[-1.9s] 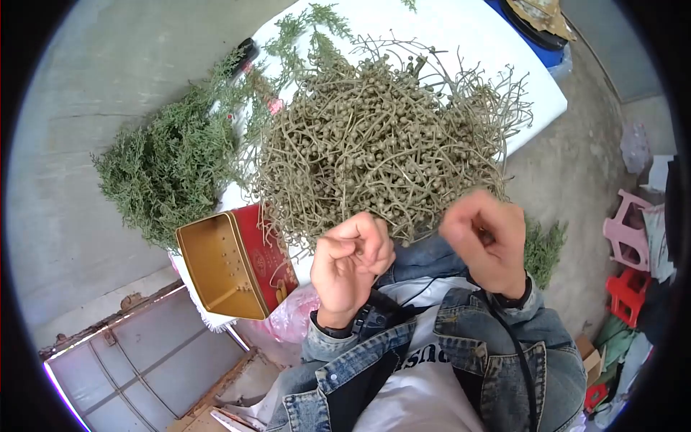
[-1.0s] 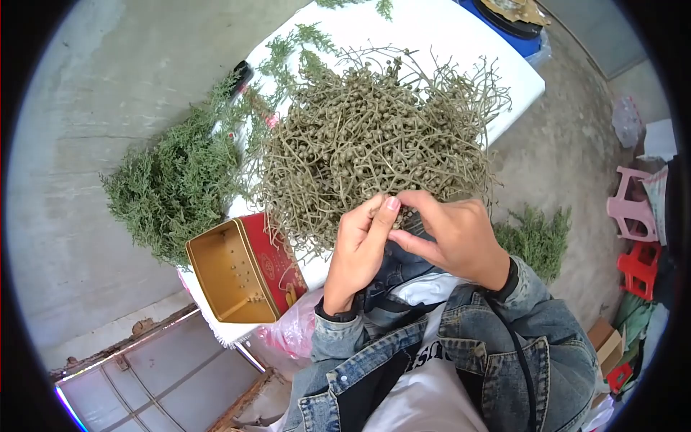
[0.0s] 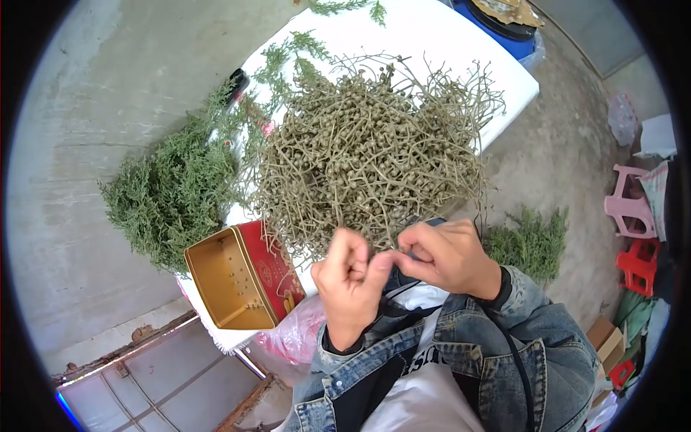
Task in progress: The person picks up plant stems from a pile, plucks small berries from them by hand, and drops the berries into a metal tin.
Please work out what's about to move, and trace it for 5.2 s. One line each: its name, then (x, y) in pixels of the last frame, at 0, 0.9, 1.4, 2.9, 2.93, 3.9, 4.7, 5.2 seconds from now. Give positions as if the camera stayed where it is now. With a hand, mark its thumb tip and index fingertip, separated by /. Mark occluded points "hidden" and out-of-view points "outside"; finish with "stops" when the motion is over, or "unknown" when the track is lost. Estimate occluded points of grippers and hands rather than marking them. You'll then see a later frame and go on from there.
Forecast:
thin curved berry stem: (391, 240) (386, 243) (389, 237) (380, 238) (381, 237) (404, 229) (411, 216) (399, 222)
left hand: (383, 233)/(371, 256) (383, 248)/(383, 252) (385, 239)/(385, 243) (394, 246)/(382, 246) (393, 245)/(382, 245) (338, 224)/(358, 253) (394, 209)/(401, 235) (368, 234)/(379, 261)
right hand: (402, 248)/(413, 244) (399, 260)/(407, 245) (404, 259)/(416, 251) (385, 226)/(399, 259) (387, 225)/(402, 259) (402, 216)/(426, 244) (421, 226)/(449, 252) (410, 251)/(431, 265)

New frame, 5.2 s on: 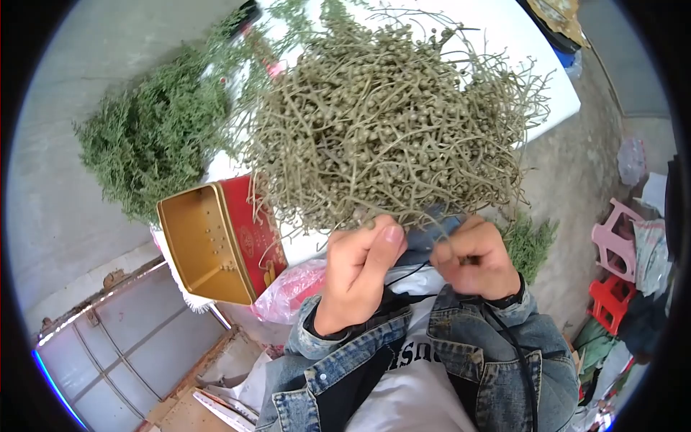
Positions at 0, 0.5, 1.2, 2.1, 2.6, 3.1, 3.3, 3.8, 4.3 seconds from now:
thin curved berry stem: (428, 219) (406, 226) (415, 233) (427, 223) (413, 227) (382, 234) (368, 244) (371, 251) (388, 250)
left hand: (390, 228)/(392, 259) (382, 240)/(390, 268) (360, 235)/(366, 266) (403, 209)/(395, 253) (379, 219)/(388, 261) (369, 248)/(377, 275) (363, 246)/(381, 272) (383, 269)/(353, 289) (399, 267)/(380, 291)
right hand: (436, 259)/(451, 275) (394, 239)/(394, 235) (422, 258)/(427, 261) (432, 251)/(433, 256) (431, 251)/(440, 260) (375, 274)/(413, 265) (375, 277)/(401, 255) (385, 284)/(401, 260) (408, 285)/(416, 267)

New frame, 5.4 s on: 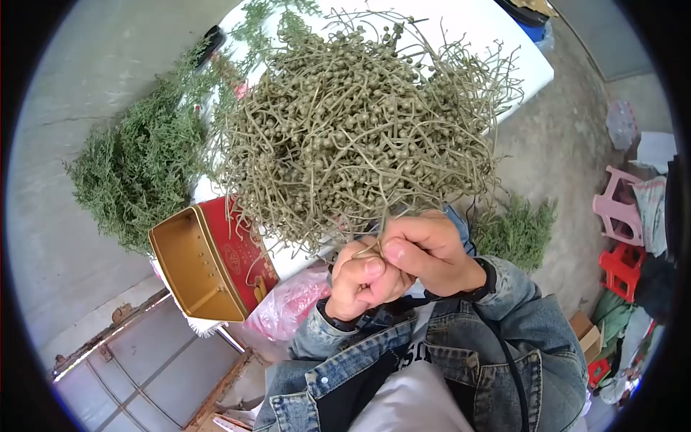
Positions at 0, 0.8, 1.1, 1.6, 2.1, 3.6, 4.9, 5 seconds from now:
thin curved berry stem: (379, 240) (376, 251) (382, 253) (376, 263) (385, 244) hidden hidden hidden
left hand: (369, 261)/(356, 297) (382, 270)/(369, 282) (385, 277)/(379, 291) (345, 287)/(360, 312) (361, 290)/(364, 307) (351, 210)/(338, 182) (383, 266)/(382, 240) (384, 264)/(378, 239)
right hand: (388, 248)/(391, 256) (372, 255)/(388, 270) (374, 254)/(379, 274) (378, 234)/(396, 263) (375, 237)/(397, 247) (399, 218)/(414, 208) (420, 254)/(404, 252) (424, 264)/(416, 259)

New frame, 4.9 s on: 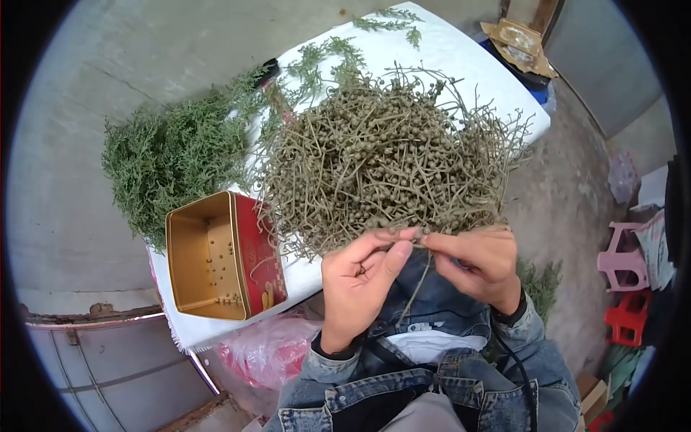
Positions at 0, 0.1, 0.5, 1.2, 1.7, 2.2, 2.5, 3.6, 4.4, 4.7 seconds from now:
branched stem with berry clusters: (425, 246) (426, 248) (442, 255) (453, 264) (448, 257) (413, 263) (407, 246) (433, 237) (441, 260) (446, 263)
left hand: (410, 254)/(409, 233) (411, 251)/(407, 227) (412, 287)/(433, 266) (446, 294)/(436, 304) (445, 277)/(436, 302) (393, 247)/(411, 278) (383, 236)/(400, 269) (417, 268)/(424, 300) (432, 285)/(410, 300) (449, 286)/(428, 299)
right hand: (442, 251)/(431, 236) (447, 256)/(442, 241) (440, 304)/(452, 309) (417, 319)/(436, 317) (425, 326)/(436, 320) (413, 305)/(423, 305) (423, 330)/(427, 330) (456, 323)/(452, 328) (437, 288)/(448, 292) (442, 296)/(449, 296)

